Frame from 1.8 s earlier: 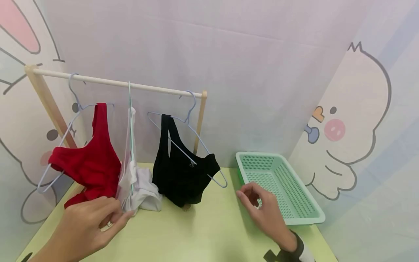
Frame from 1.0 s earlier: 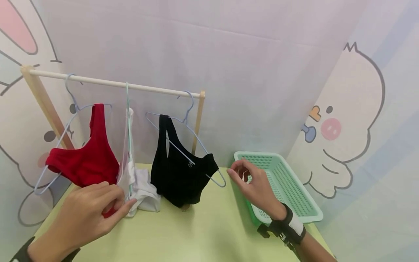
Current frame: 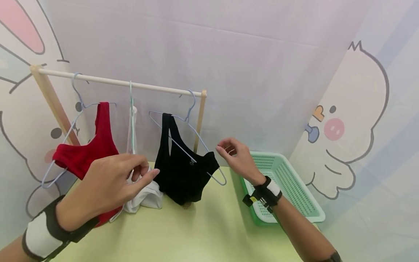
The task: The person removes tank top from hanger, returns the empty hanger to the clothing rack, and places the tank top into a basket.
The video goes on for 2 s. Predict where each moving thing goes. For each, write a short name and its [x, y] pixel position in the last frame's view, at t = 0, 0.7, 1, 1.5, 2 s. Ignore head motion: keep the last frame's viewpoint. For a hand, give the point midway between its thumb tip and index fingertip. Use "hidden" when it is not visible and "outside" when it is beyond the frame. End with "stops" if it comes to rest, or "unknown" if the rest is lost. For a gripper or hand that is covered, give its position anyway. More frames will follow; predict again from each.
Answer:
left hand: [152, 177] [176, 156] [188, 147] [200, 139] [204, 135]
right hand: [220, 149] [213, 144] [207, 136] [203, 122] [198, 116]

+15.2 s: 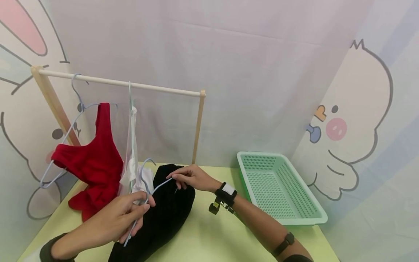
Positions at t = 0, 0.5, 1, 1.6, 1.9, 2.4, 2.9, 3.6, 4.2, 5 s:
left hand: [156, 207] [152, 208] [151, 208] [149, 210] [146, 210] [146, 210] [146, 212] [146, 210] [152, 208] [154, 208]
right hand: [174, 177] [176, 177] [177, 177] [179, 177] [180, 177] [180, 177] [182, 178] [181, 183] [181, 186] [180, 191]

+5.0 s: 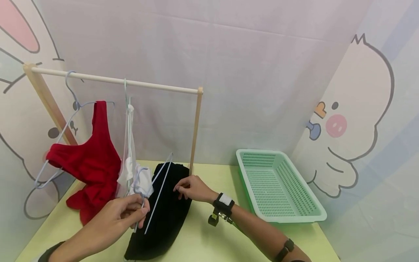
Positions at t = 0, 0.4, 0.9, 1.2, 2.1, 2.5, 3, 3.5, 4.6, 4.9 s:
light blue wire hanger: [148, 198] [150, 199] [149, 198] [150, 198] [152, 197] [153, 199] [153, 198] [152, 196] [152, 183] [154, 169]
left hand: [152, 208] [152, 206] [154, 203] [155, 203] [158, 201] [158, 200] [159, 196] [157, 193] [158, 174] [163, 162]
right hand: [179, 190] [179, 192] [172, 208] [163, 230] [157, 247] [160, 257] outside outside outside outside

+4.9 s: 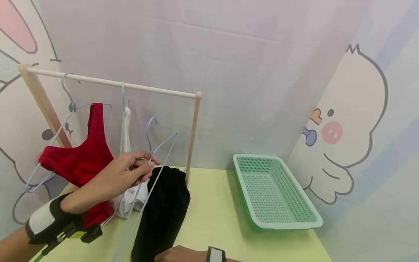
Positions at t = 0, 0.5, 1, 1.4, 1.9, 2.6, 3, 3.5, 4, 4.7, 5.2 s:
black tank top: [163, 214] [163, 213] [163, 213] [163, 213] [163, 213] [163, 213] [163, 214] [163, 213] [166, 206] [164, 212] [164, 212]
light blue wire hanger: [150, 172] [154, 151] [163, 135] [168, 133] [169, 137] stops
left hand: [160, 166] [164, 144] [173, 127] [178, 122] [178, 128] [178, 132] [175, 130] [161, 142] [171, 241] [158, 246] [155, 232]
right hand: outside outside outside outside outside outside outside outside outside [164, 255] [176, 226]

